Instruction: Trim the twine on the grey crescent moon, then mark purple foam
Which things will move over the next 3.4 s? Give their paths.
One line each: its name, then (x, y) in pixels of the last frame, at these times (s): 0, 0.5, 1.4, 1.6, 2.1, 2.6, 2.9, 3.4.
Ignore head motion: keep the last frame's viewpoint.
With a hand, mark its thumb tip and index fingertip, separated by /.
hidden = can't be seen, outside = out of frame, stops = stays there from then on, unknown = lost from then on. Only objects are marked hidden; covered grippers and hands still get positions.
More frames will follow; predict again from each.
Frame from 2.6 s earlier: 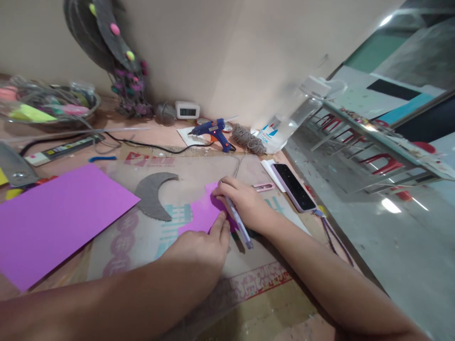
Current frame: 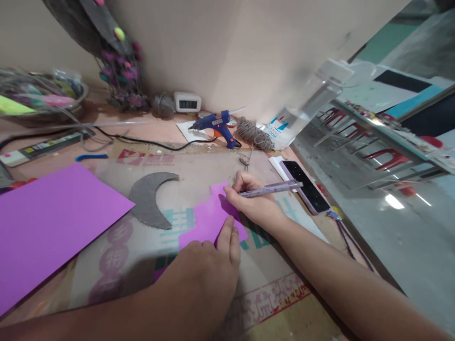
right hand: (224, 187)/(239, 194) (223, 189)/(238, 195) (227, 186)/(239, 194) (227, 187)/(240, 194) (229, 190)/(242, 197) (225, 197)/(240, 203) (227, 190)/(241, 197) (225, 195)/(240, 201)

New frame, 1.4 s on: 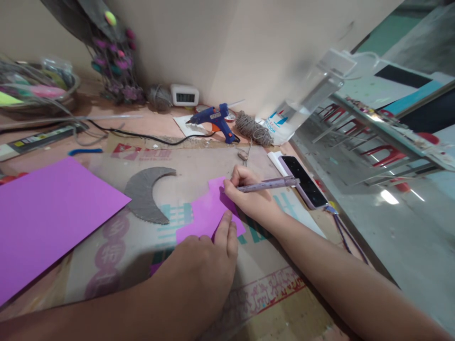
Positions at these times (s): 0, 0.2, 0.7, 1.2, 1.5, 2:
right hand: (225, 181)/(238, 189) (226, 182)/(239, 189) (227, 185)/(241, 191) (223, 191)/(238, 198) (225, 185)/(240, 192) (223, 190)/(239, 196)

